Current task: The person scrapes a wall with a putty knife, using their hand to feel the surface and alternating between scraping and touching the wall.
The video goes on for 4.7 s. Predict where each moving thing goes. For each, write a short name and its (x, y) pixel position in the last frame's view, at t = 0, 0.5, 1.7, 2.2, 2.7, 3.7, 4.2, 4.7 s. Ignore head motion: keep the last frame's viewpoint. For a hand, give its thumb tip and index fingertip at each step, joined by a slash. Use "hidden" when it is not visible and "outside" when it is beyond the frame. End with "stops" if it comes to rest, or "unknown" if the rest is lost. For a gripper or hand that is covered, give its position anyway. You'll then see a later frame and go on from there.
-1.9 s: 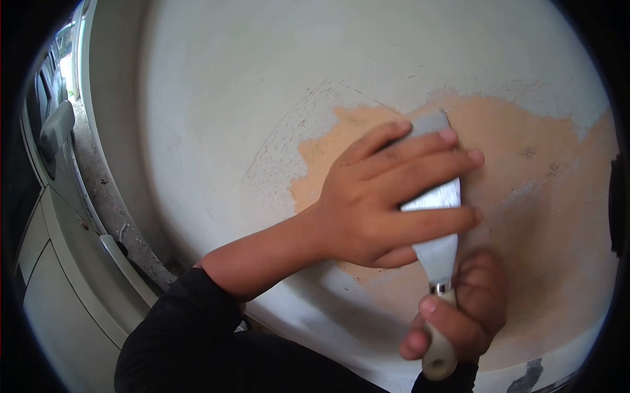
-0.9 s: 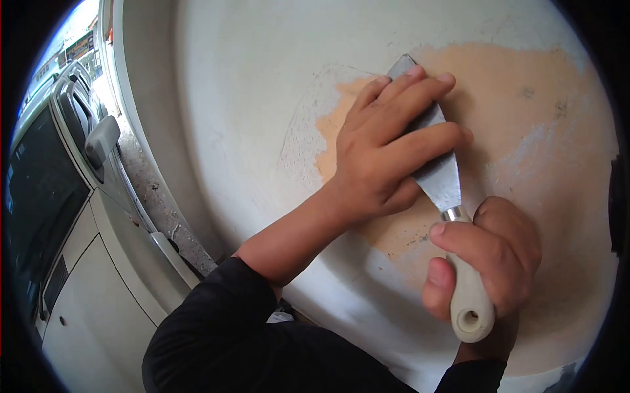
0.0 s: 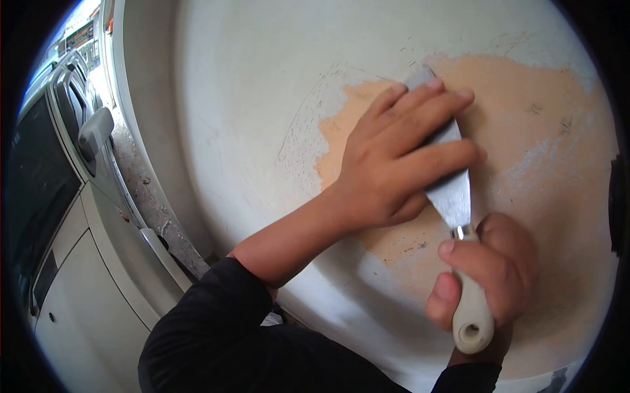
metal putty knife with cream handle: (454, 204) (455, 205) (438, 211) (437, 214) (436, 213) (433, 210) (435, 214) (437, 209)
left hand: (452, 169)/(467, 146) (454, 163)/(469, 150) (447, 181)/(455, 159) (445, 184)/(452, 167) (448, 185)/(452, 167) (445, 172)/(451, 160) (443, 174)/(450, 163) (449, 175)/(455, 163)
right hand: (432, 280)/(444, 248) (433, 276)/(447, 243) (416, 278)/(429, 259) (416, 288)/(429, 264) (399, 277)/(416, 256) (395, 279)/(412, 259) (402, 277)/(415, 260) (403, 277)/(418, 260)

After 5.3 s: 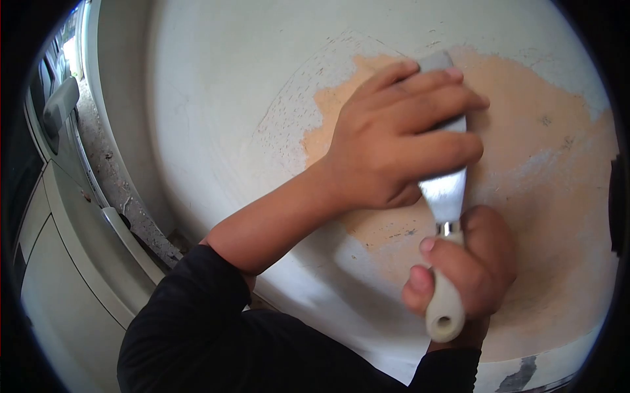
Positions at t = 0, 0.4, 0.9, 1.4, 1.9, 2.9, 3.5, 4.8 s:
metal putty knife with cream handle: (445, 197) (441, 207) (446, 199) (463, 181) (446, 199) (469, 175) (459, 176) (294, 276)
left hand: (457, 161)/(464, 151) (456, 179)/(457, 158) (458, 164)/(467, 154) (466, 152)/(477, 137) (459, 172)/(463, 150) (478, 155)/(482, 130) (467, 159)/(477, 134) (239, 279)/(255, 253)
right hand: (408, 266)/(433, 251) (403, 267)/(422, 254) (405, 264)/(426, 253) (410, 250)/(437, 236) (403, 251)/(422, 239) (418, 238)/(440, 230) (420, 233)/(441, 228) (296, 312)/(309, 304)

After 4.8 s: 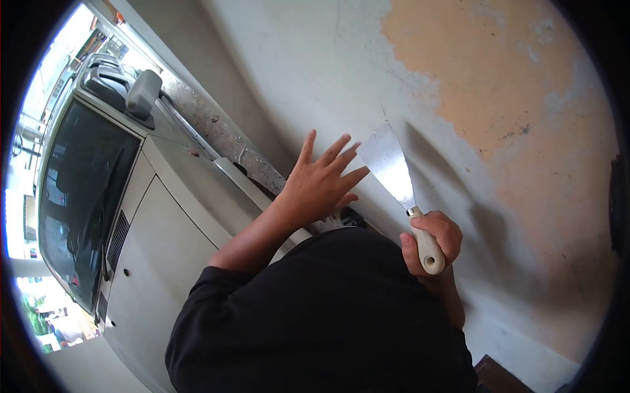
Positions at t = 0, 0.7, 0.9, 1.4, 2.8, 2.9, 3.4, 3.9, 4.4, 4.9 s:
metal putty knife with cream handle: (401, 188) (444, 236) (455, 257) (449, 236) (564, 60) (558, 47) (564, 69) (563, 67) (557, 53) (558, 62)
left hand: (348, 199)/(364, 170) (343, 216)/(347, 192) (364, 140)/(350, 106) unknown
right hand: (401, 231)/(415, 220) (436, 269)/(446, 263) (446, 287)/(455, 280) (436, 272)/(450, 266) unknown

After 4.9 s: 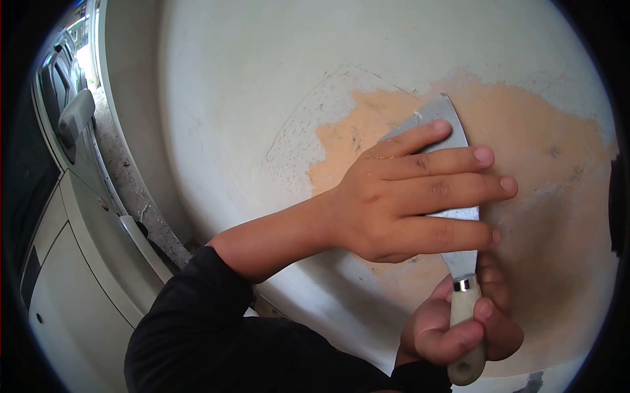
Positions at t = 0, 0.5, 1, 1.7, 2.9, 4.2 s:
metal putty knife with cream handle: (456, 241) (456, 243) (454, 242) (453, 235) (464, 210) (439, 209)
left hand: (452, 219)/(471, 223) (453, 218)/(471, 225) (453, 225)/(473, 229) (449, 210)/(472, 220) (442, 176)/(476, 168) (409, 173)/(439, 132)
right hand: (476, 335)/(496, 295) (467, 345)/(488, 309) (462, 335)/(486, 303) (463, 323)/(489, 295) (466, 301)/(505, 257) (418, 297)/(461, 282)

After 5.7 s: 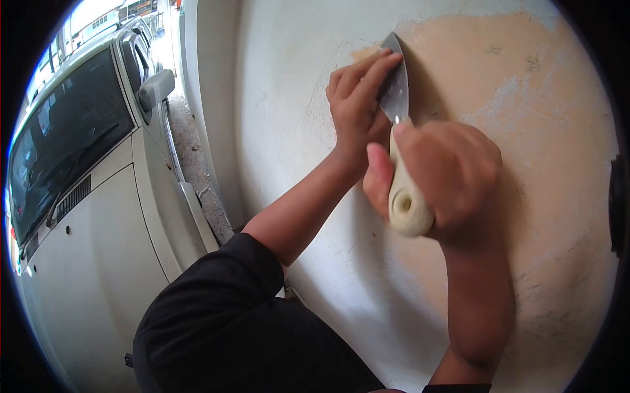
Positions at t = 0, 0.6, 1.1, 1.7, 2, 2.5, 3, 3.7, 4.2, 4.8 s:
metal putty knife with cream handle: (397, 105) (396, 90) (396, 97) (392, 86) (391, 90) (389, 90) (366, 116) (373, 132) (381, 133) (372, 134)
left hand: (387, 92)/(397, 58) (407, 89)/(393, 46) (415, 102)/(398, 50) (413, 98)/(393, 47) (414, 99)/(390, 47) (407, 96)/(390, 48) (375, 104)/(371, 76) (381, 123)/(380, 96) (379, 151)/(380, 102) (357, 124)/(370, 93)
right hand: (383, 151)/(400, 132) (380, 137)/(399, 118) (379, 136)/(402, 125) (384, 137)/(392, 140) (383, 136)/(399, 120) (374, 142)/(400, 136) (336, 209)/(365, 152) (346, 175)/(350, 144) (340, 195)/(358, 160) (355, 171)/(395, 135)

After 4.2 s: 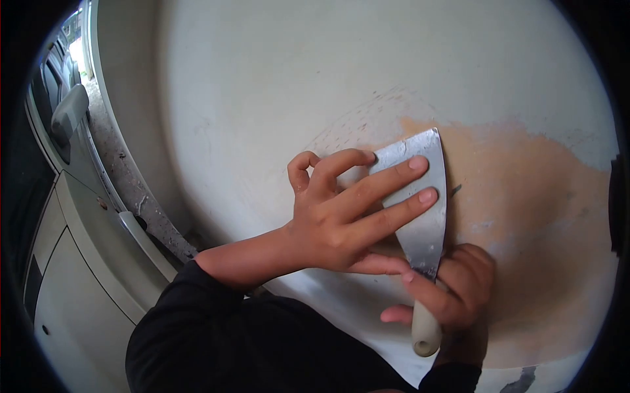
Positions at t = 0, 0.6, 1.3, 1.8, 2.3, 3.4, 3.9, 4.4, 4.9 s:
metal putty knife with cream handle: (421, 242) (409, 239) (401, 236) (388, 242) (388, 243) (397, 250) (372, 256) (382, 268) (390, 242)
left hand: (416, 260)/(421, 193) (375, 204)/(411, 182) (370, 203)/(402, 179) (363, 205)/(396, 186) (363, 205)/(392, 185) (356, 210)/(395, 193) (268, 200)/(323, 152) (230, 140)/(236, 133) (383, 223)/(409, 217)
right hand: (380, 314)/(399, 281) (392, 288)/(431, 236) (391, 292)/(426, 236) (376, 286)/(407, 241) (378, 287)/(405, 242) (393, 301)/(414, 258) (378, 297)/(390, 281) (379, 309)/(391, 301) (373, 271)/(386, 258)

